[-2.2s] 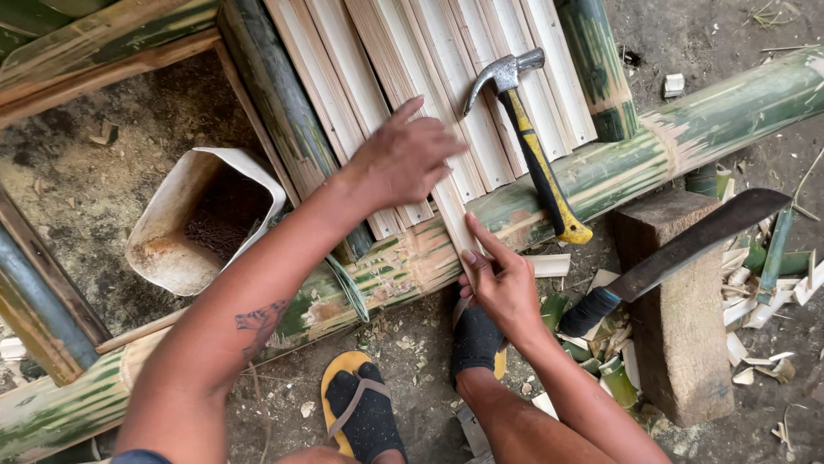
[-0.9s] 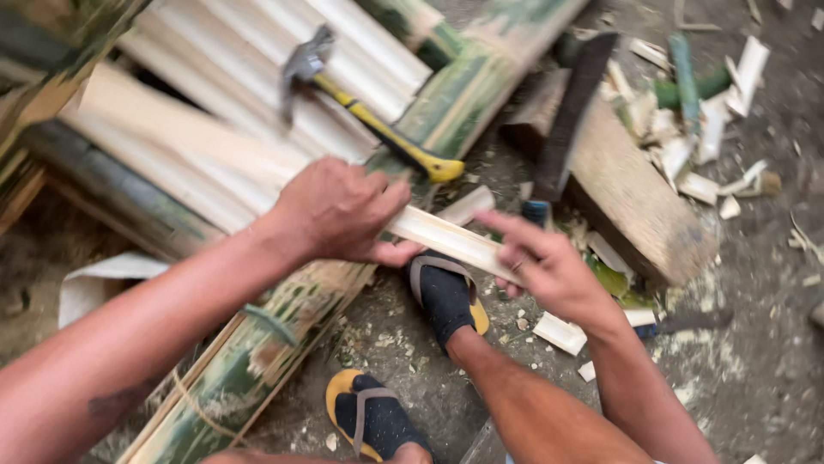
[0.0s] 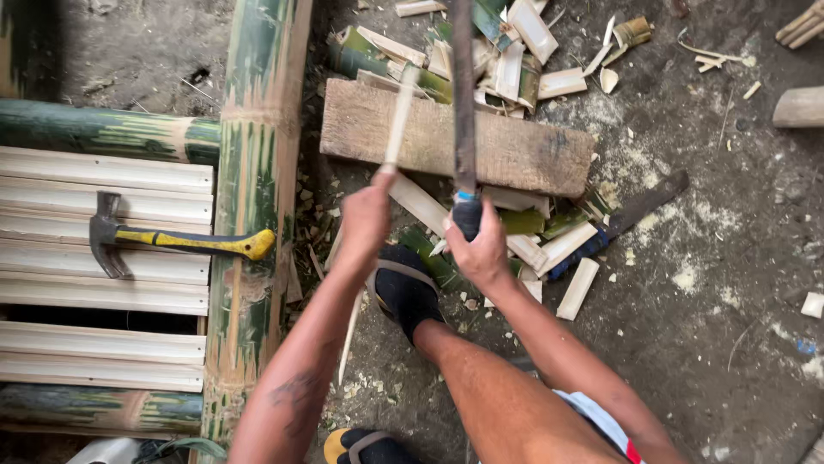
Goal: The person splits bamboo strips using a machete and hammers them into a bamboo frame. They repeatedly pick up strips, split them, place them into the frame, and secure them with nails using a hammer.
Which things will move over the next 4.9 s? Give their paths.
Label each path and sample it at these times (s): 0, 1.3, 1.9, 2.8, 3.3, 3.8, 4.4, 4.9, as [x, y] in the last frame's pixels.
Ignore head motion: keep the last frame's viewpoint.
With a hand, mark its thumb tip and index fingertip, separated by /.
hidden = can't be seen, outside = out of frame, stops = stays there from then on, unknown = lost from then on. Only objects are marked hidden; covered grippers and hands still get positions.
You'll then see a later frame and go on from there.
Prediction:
machete with dark wrapped handle: [463, 116] [451, 91] [469, 88] [454, 93] [423, 150] [427, 164] [402, 165] [402, 165]
long split bamboo slat: [380, 206] [427, 200] [441, 166] [410, 198] [392, 241] [216, 248] [113, 326] [126, 315]
left hand: [387, 175]/[395, 205] [426, 208]/[416, 211] [423, 204]/[416, 195] [428, 195]/[422, 200] [405, 195]/[406, 201] [215, 222]/[240, 230] [93, 299]/[107, 319] [100, 292]/[55, 299]
right hand: [444, 227]/[456, 215] [456, 188]/[468, 179] [461, 178]/[478, 165] [455, 188]/[468, 177] [443, 238]/[463, 212] [432, 242]/[462, 222] [203, 348]/[175, 310] [189, 341]/[165, 309]

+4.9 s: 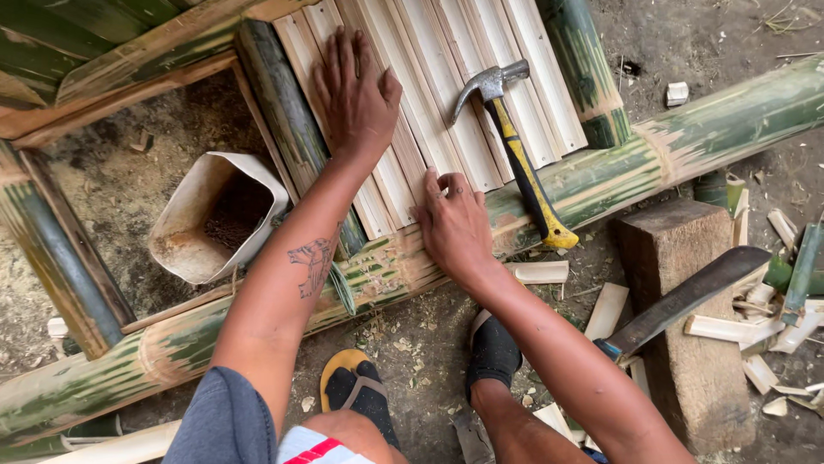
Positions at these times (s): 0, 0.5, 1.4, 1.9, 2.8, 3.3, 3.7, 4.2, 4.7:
claw hammer with yellow and black handle: [514, 147] [514, 147] [514, 147] [514, 147] [514, 147] [515, 142] [476, 163] [279, 238] [297, 233]
left hand: [387, 74]/[356, 34] [390, 76]/[359, 47] [390, 72]/[362, 39] [386, 65]/[369, 32] [373, 86]/[364, 46] [396, 100]/[382, 57] [330, 134]/[332, 109] [252, 220]/[250, 213] [256, 217]/[250, 203]
right hand: [416, 206]/[431, 165] [442, 221]/[450, 167] [436, 206]/[439, 192] [417, 195]/[446, 154] [429, 200]/[431, 167] [509, 185]/[542, 150] [482, 221]/[490, 201] [307, 277]/[320, 263] [323, 280]/[329, 266]

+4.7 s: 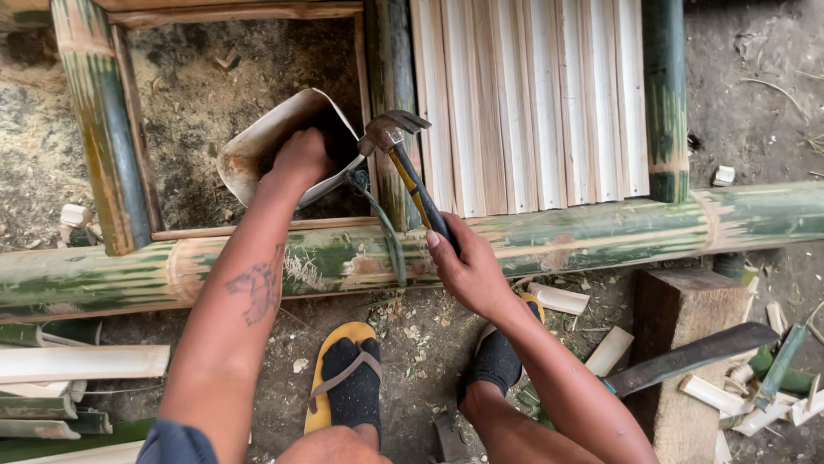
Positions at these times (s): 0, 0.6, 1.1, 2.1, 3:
claw hammer with yellow and black handle: [416, 188] [476, 204] [527, 47] [535, 36] [540, 37]
left hand: [329, 162]/[326, 146] [327, 136]/[326, 137] [460, 16]/[457, 5] outside/[465, 9] [496, 73]/[486, 43]
right hand: [430, 240]/[428, 230] [484, 250]/[478, 237] [532, 85]/[542, 90] [533, 68]/[535, 81] [536, 74]/[542, 79]

